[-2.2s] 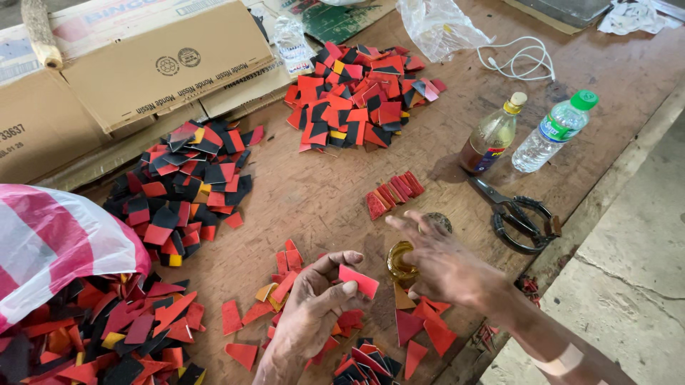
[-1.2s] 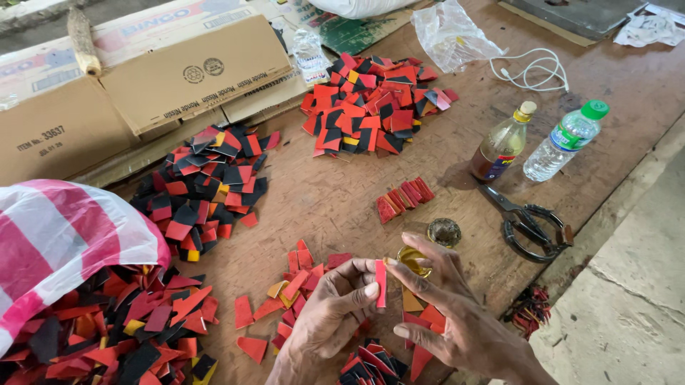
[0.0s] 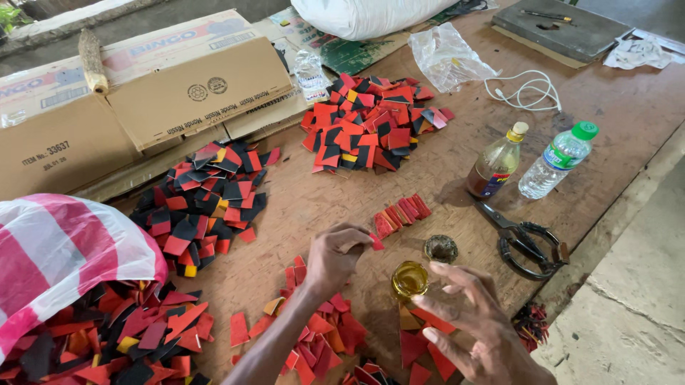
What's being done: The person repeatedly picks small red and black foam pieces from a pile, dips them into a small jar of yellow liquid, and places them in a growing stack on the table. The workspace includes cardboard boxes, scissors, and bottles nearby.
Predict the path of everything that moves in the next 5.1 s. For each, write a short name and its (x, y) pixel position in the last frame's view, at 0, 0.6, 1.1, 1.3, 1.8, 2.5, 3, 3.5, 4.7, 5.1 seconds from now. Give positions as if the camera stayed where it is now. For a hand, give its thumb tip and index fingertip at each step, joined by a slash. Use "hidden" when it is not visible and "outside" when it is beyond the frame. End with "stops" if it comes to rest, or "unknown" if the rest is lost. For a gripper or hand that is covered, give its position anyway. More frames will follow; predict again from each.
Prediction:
pinkish-red rectangular foam piece: (376, 242) (382, 229) stops
pinkish-red square foam piece: hidden hidden hidden hidden (361, 272) (374, 290) (372, 299) (336, 268) (368, 287) (368, 288)
left hand: (366, 246)/(369, 239) (367, 238)/(379, 237) (343, 288)/(340, 272) (342, 271)/(347, 267) (354, 273)/(353, 258) (367, 287)/(368, 268) (363, 297)/(363, 270) (330, 273)/(333, 259) (362, 285)/(370, 272) (361, 285)/(367, 270)
right hand: (429, 332)/(417, 300) (440, 330)/(434, 284) (435, 305)/(423, 285) (434, 320)/(413, 282) (447, 310)/(456, 269) (389, 338)/(385, 280) (403, 298)/(412, 228) (424, 320)/(418, 289) (388, 337)/(379, 271) (376, 343)/(372, 274)

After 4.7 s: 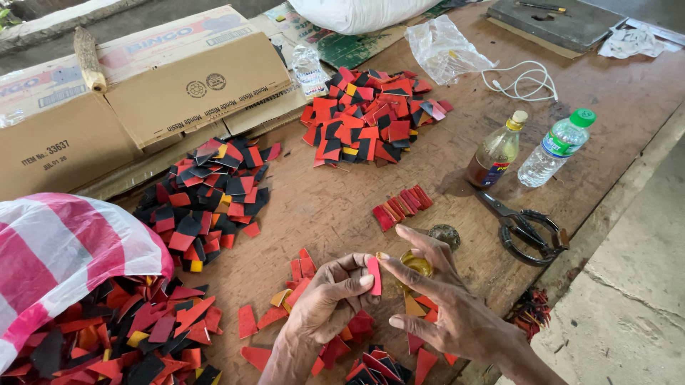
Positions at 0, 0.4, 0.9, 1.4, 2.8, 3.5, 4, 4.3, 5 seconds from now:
pinkish-red square foam piece: (374, 276) (374, 277) (371, 241) (382, 219) stops
crimson four-sided foam piece: hidden hidden hidden hidden (350, 261) (390, 318) (381, 285) (385, 286) (380, 282)
left hand: (367, 275)/(374, 263) (366, 275)/(371, 260) (360, 250)/(362, 243) (374, 227)/(378, 221) (357, 271)/(349, 264) (382, 330)/(383, 301) (376, 286)/(380, 268) (380, 282)/(385, 270) (379, 281)/(381, 271)
right hand: (394, 325)/(383, 261) (382, 331)/(377, 263) (440, 318)/(439, 269) (451, 310)/(448, 268) (453, 290)/(461, 252) (439, 308)/(442, 266) (416, 335)/(410, 279) (404, 329)/(399, 271) (402, 331)/(399, 274)

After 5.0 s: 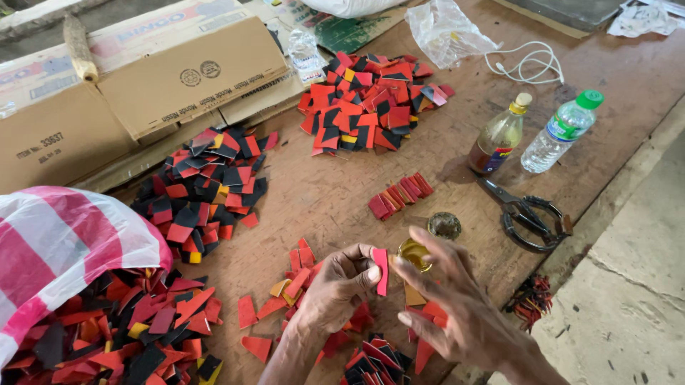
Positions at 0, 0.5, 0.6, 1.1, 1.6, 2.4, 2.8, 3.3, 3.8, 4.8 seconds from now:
crimson four-sided foam piece: (380, 272) (367, 260) (364, 266) (367, 262) (375, 268) (373, 270) (369, 270) (374, 271) (366, 241) (374, 210)
left hand: (379, 270)/(381, 260) (362, 262)/(361, 241) (361, 269)/(366, 251) (363, 263)/(364, 248) (368, 265)/(368, 251) (369, 265)/(374, 254) (366, 265)/(369, 253) (372, 266)/(376, 253) (362, 247)/(358, 235) (357, 224)/(351, 224)
right hand: (402, 320)/(398, 263) (446, 308)/(426, 263) (439, 300)/(422, 258) (451, 279)/(423, 254) (431, 295)/(418, 264) (412, 321)/(403, 265) (393, 320)/(381, 280) (402, 299)/(383, 259) (410, 335)/(389, 311) (406, 274)/(419, 218)

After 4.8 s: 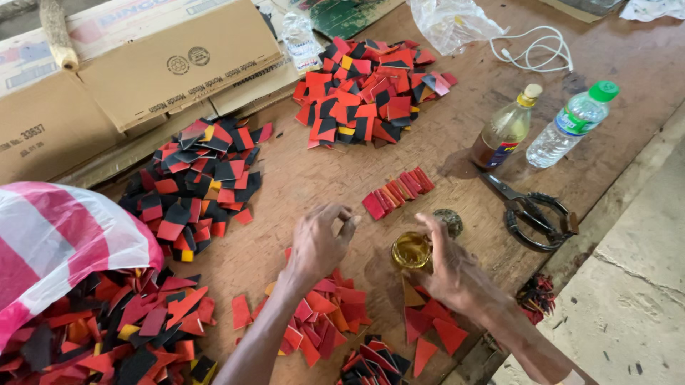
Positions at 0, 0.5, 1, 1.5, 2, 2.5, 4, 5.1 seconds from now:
pinkish-red tapered foam piece: hidden hidden hidden (365, 256) (379, 274) (372, 263) (362, 259) (361, 254)
left hand: (355, 219)/(349, 219) (365, 320)/(360, 286) (355, 291)/(361, 281) (358, 260)/(356, 248) (369, 275)/(370, 254) (365, 267)/(364, 248) (357, 261)/(354, 245) (355, 257)/(353, 242)
right hand: (404, 270)/(419, 213) (435, 289)/(413, 236) (428, 279)/(410, 249) (439, 280)/(425, 248) (401, 321)/(394, 253) (395, 346)/(377, 309) (443, 268)/(445, 237) (406, 351)/(387, 319)

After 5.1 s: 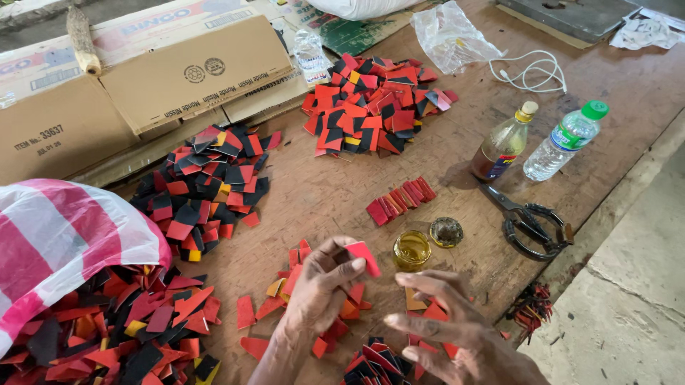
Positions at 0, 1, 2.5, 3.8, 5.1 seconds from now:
pinkish-red tapered foam piece: (365, 259) (374, 218) (374, 218) (374, 218) hidden
orange-red trapezoid foam piece: hidden hidden (379, 274) (381, 269) (372, 221)
left hand: (358, 262)/(357, 248) (352, 243)/(361, 222) (369, 275)/(369, 262) (376, 271)/(378, 257) (364, 225)/(371, 217)
right hand: (407, 355)/(390, 322) (431, 293)/(417, 253) (390, 332)/(392, 260) (387, 319)/(390, 250) (453, 319)/(447, 279)

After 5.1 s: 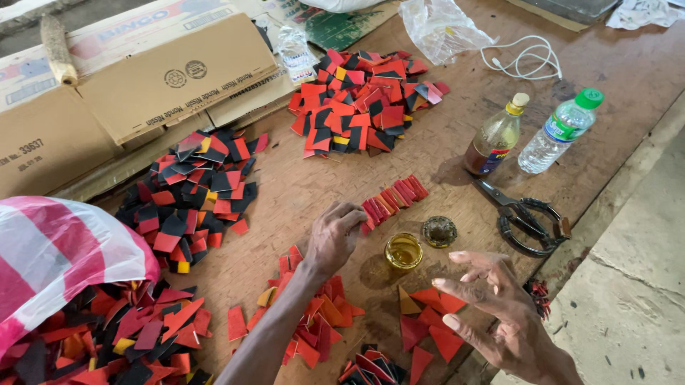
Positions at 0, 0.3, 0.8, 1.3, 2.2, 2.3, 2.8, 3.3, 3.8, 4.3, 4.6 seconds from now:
orange-red triangular foam piece: hidden hidden (350, 308) (353, 294) (365, 285) (365, 291) (365, 297) (371, 277) (377, 275) (376, 277) (366, 268)
left hand: (358, 225)/(365, 217) (342, 231)/(358, 217) (337, 284)/(354, 268) (352, 298)/(353, 288) (359, 280)/(363, 263) (360, 284)/(364, 266) (360, 290)/(364, 271) (358, 276)/(355, 261) (371, 284)/(371, 255) (370, 287)/(367, 264) (364, 278)/(362, 256)
right hand: (449, 320)/(441, 280) (430, 308)/(421, 258) (423, 286)/(408, 257) (434, 290)/(418, 254) (435, 329)/(434, 278) (407, 356)/(400, 286) (394, 350)/(384, 289) (395, 336)/(401, 272) (393, 317)/(394, 262) (396, 299)/(391, 261) (394, 320)/(385, 291)

